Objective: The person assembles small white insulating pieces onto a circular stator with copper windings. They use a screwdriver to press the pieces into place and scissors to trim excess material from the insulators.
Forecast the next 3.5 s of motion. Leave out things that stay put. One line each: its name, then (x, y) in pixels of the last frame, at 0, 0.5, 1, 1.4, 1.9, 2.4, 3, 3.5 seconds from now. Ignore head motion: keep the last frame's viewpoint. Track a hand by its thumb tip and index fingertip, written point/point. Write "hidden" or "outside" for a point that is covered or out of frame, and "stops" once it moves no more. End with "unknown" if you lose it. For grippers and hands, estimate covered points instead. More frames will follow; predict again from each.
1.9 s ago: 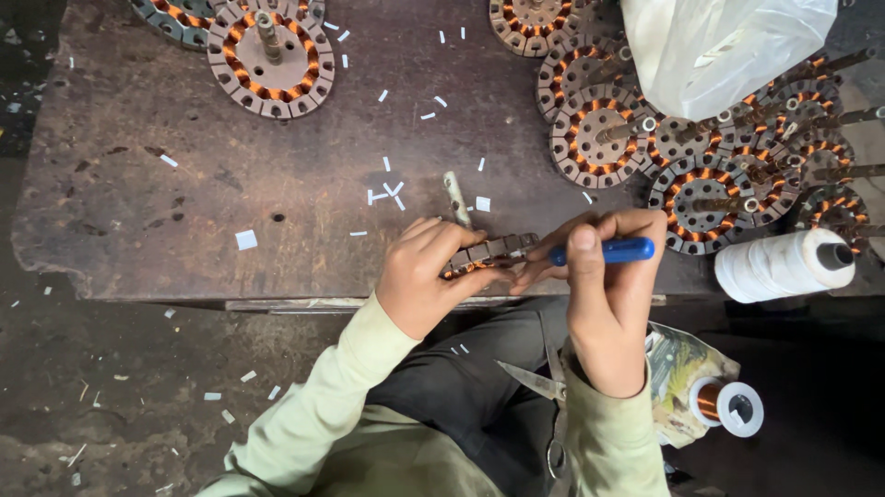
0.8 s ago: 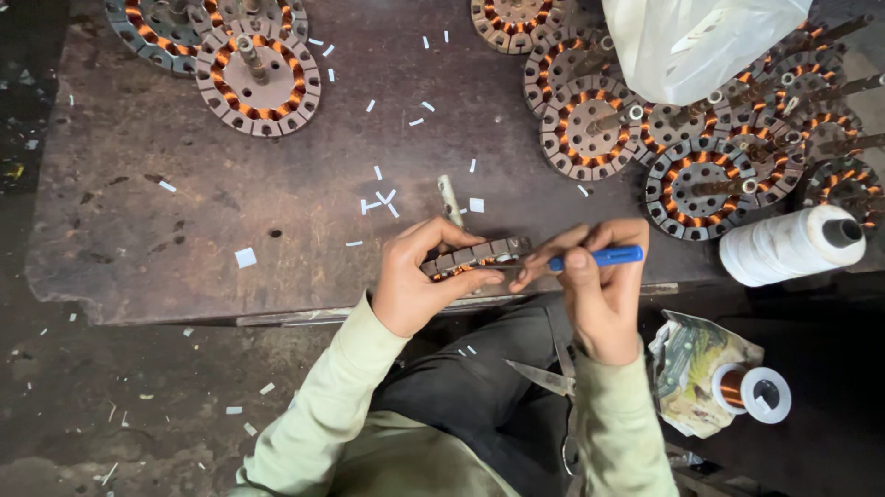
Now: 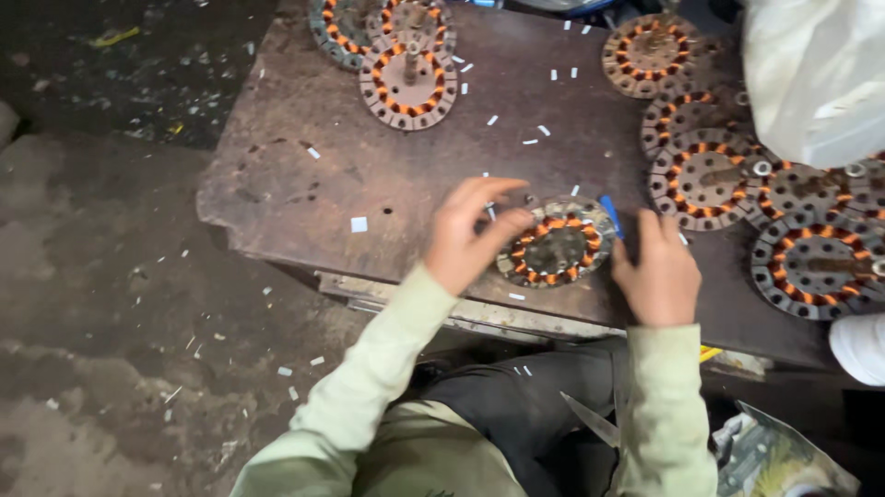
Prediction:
worn stator with copper windings and white insulators: (556, 244) (556, 244) (556, 244) (535, 256) (536, 269) (545, 272) (545, 262) (527, 258)
small white insulating square: (358, 224) (396, 239) (527, 301) (579, 244) (563, 281) (568, 283) (560, 265) (545, 265)
left hand: (520, 224)/(511, 193) (403, 241)/(400, 230) (517, 302)/(522, 293) (555, 237)/(547, 203) (538, 290)/(550, 256) (552, 292)/(560, 262) (548, 278)/(556, 248) (544, 286)/(539, 240)
right hand: (615, 241)/(638, 215) (560, 289)/(570, 275) (536, 316)/(541, 301) (588, 258)/(591, 245) (586, 306)/(582, 289) (592, 309)/(585, 296) (572, 306)/(564, 280) (560, 278)/(581, 242)

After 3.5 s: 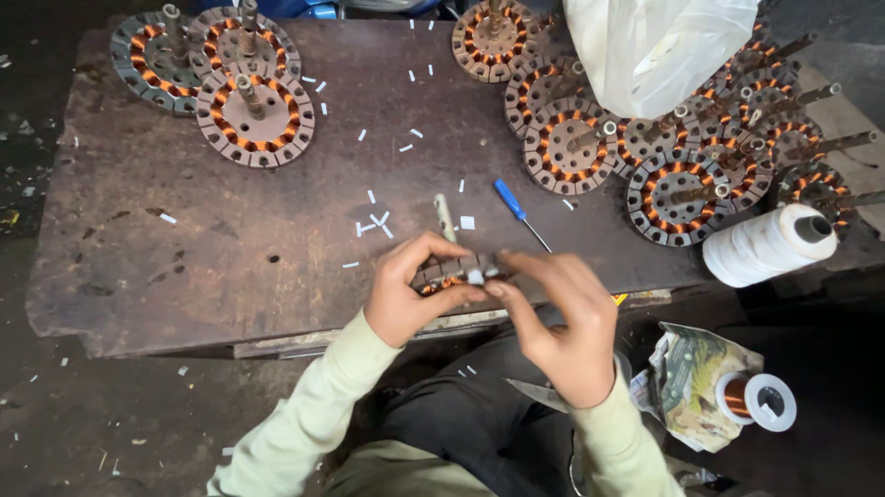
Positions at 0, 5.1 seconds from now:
worn stator with copper windings and white insulators: (456, 273) (426, 292)

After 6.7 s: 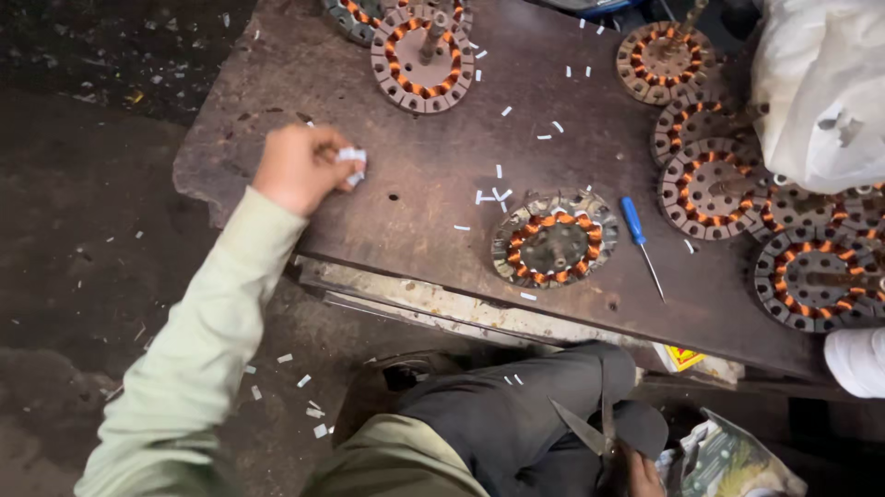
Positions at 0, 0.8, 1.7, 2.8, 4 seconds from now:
large metal scissors: (606, 447) (586, 426) (513, 459) (419, 296) (459, 300)
small white insulating square: hidden (306, 171) (353, 271) (388, 254) (412, 222)
left hand: (354, 163)/(349, 157) (296, 178)/(297, 162) (353, 279)/(357, 265) (377, 252)/(376, 235) (401, 212)/(407, 196)
right hand: (608, 445)/(613, 404) (594, 433)/(599, 412) outside/(519, 493) (409, 369)/(425, 354) (425, 352)/(438, 356)

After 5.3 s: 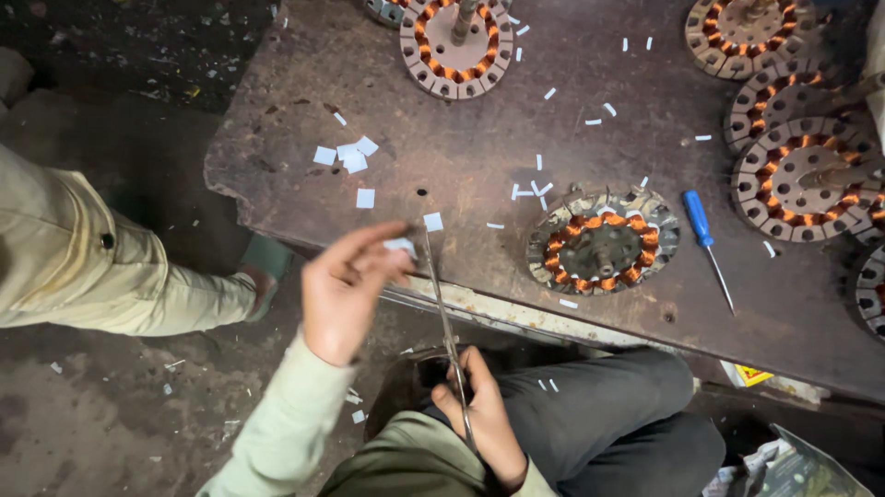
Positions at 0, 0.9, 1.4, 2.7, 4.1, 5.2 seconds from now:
large metal scissors: (451, 345) (455, 350) (485, 360) (513, 367) (508, 366) (496, 364)
small white insulating square: (400, 247) (421, 247) (446, 240) stops
small white insulating square: (365, 197) (365, 197) hidden (465, 280) hidden hidden
small white insulating square: (325, 156) (325, 156) (325, 156) (325, 156) (325, 156) (410, 243)
left hand: (393, 255)/(394, 228) (419, 256)/(422, 237) (421, 255)/(415, 228) (511, 317)/(509, 293) (384, 234)/(378, 227) (427, 278)/(429, 263)
right hand: (433, 387)/(453, 380) (445, 388)/(466, 396) (458, 407)/(466, 397) (483, 399)/(514, 409) (477, 397)/(501, 414) (472, 406)/(489, 403)

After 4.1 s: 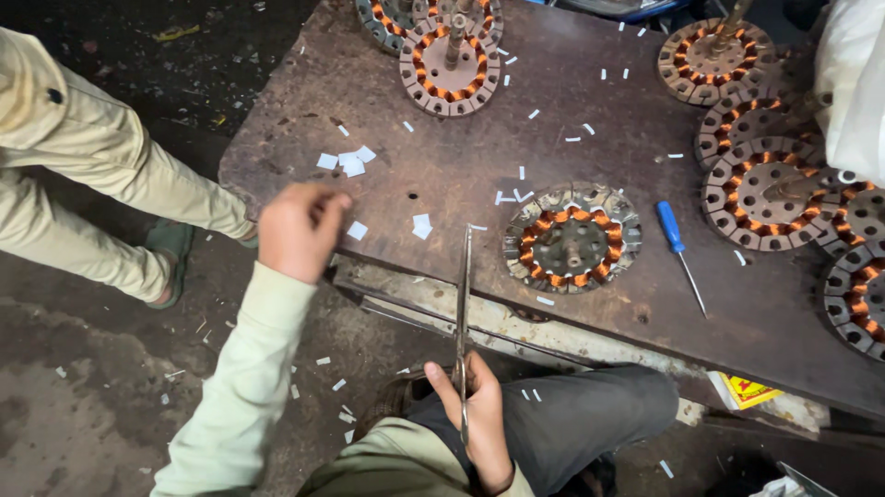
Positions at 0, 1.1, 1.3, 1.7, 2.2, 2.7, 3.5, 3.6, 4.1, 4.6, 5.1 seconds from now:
small white insulating square: (326, 162) (385, 233) (439, 261) (449, 264) (439, 240) (431, 236) hidden hidden hidden hidden hidden
small white insulating square: hidden hidden hidden hidden hidden hidden (399, 150) (405, 149) (453, 259) (454, 253) (447, 240)
left hand: (340, 195)/(335, 189) (374, 231)/(377, 220) (433, 265)/(434, 248) (446, 266)/(448, 252) (433, 242)/(439, 229) (374, 154)/(384, 139) (408, 152)/(414, 133) (417, 145)/(422, 133) (444, 262)/(446, 247) (445, 260)/(447, 246) (437, 228)/(445, 221)

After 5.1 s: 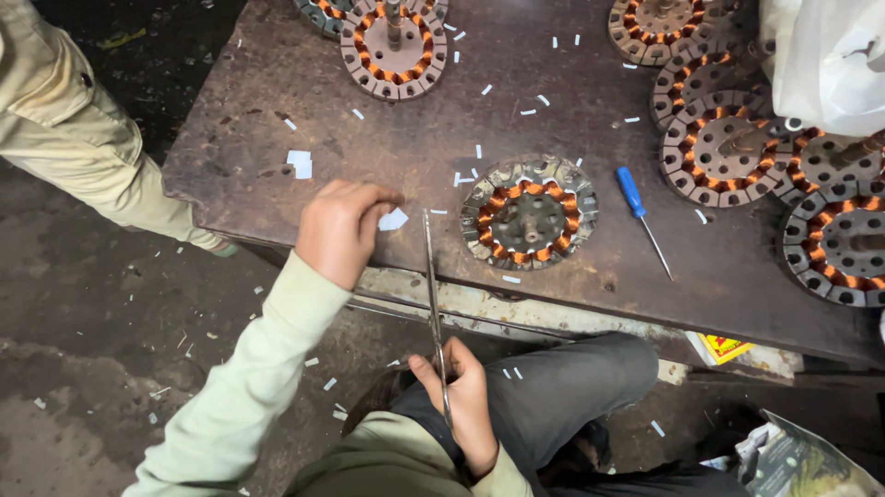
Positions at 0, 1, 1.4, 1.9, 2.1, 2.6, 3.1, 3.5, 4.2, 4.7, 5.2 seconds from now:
small white insulating square: hidden hidden (366, 210) (418, 229) (421, 225) (398, 229) hidden hidden hidden hidden hidden
small white insulating square: hidden hidden hidden hidden hidden hidden hidden (307, 150) (326, 174) stops
left hand: (386, 206)/(392, 198) (314, 166)/(295, 138) (358, 213)/(366, 196) (408, 233)/(409, 219) (410, 229)/(412, 215) (376, 224)/(395, 214) (333, 162)/(337, 135) (312, 126)/(296, 115) (381, 221)/(384, 204) (396, 241)/(399, 223) (377, 222)/(387, 209)

